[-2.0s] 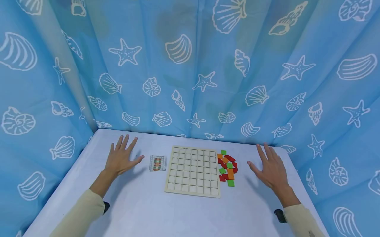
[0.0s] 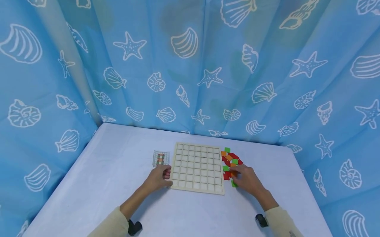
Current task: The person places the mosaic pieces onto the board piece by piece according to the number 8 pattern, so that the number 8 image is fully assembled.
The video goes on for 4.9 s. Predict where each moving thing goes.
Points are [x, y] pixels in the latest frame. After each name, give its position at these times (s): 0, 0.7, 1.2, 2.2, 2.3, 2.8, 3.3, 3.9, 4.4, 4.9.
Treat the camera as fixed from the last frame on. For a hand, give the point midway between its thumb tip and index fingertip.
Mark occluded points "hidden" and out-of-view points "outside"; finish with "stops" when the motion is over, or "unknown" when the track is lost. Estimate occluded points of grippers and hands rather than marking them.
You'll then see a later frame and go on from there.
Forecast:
orange square tile: [234, 174] [226, 164] [205, 156] [198, 154] stops
right hand: [231, 172] [223, 162] [203, 153] [197, 151] [197, 151] [224, 150] [231, 152] [232, 154] stops

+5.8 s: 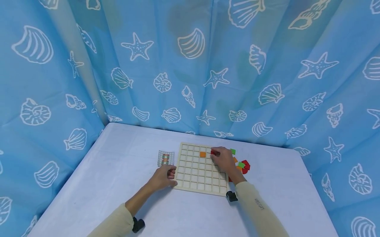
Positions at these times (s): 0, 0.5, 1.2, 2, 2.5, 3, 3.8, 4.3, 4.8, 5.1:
green square tile: [233, 151] [233, 151] [233, 151] [233, 151] [234, 151] [234, 151] [224, 147] [212, 155] [210, 159] [209, 159]
right hand: [213, 150] [209, 151] [208, 151] [234, 147] [233, 149] [233, 149] [224, 145] [212, 152] [209, 156] [209, 157]

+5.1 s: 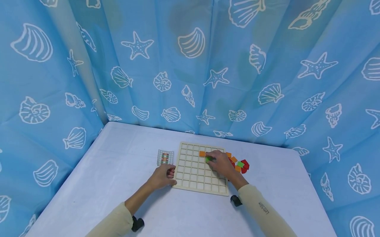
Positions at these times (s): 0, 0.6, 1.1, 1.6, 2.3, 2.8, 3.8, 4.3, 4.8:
right hand: [208, 156] [207, 157] [225, 152] [228, 157] stops

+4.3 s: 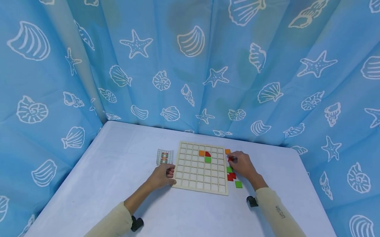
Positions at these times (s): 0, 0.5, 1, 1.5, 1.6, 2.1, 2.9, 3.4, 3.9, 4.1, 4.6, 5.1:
red quarter-circle tile: [231, 159] [232, 159] [224, 157] [210, 162] [209, 164] stops
orange square tile: [227, 151] [227, 151] [227, 151] [227, 151] [227, 151] [227, 151] [227, 151] [228, 152] [231, 153] [231, 155] [232, 155] [217, 154]
right hand: [229, 157] [229, 157] [222, 155] [208, 161] [207, 161] [206, 162] [212, 155] [227, 149] [229, 152] [230, 153] [230, 153] [215, 151]

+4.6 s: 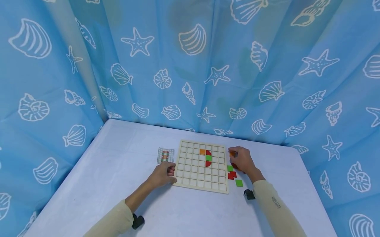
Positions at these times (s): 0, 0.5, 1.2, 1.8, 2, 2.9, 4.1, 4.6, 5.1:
orange square tile: [232, 153] [218, 152] [202, 161] stops
red quarter-circle tile: [235, 166] hidden hidden hidden hidden [234, 165] [229, 159] [205, 157] [196, 162]
right hand: [230, 152] [216, 150] [201, 159] [200, 160] [201, 160] [233, 162] [227, 157] [205, 156] [195, 160]

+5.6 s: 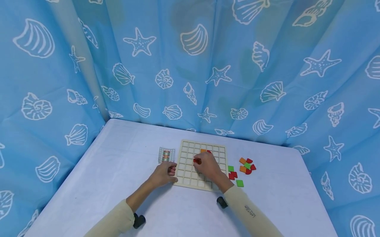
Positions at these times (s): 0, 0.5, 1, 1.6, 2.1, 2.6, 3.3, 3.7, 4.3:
green square tile: [231, 169] [231, 169] [231, 169] [231, 169] [231, 169] [231, 168] [232, 164] [234, 163] [222, 157]
right hand: [196, 158] [196, 157] [210, 152] [240, 157] [242, 159] [231, 164] [230, 162] [231, 161] [220, 153]

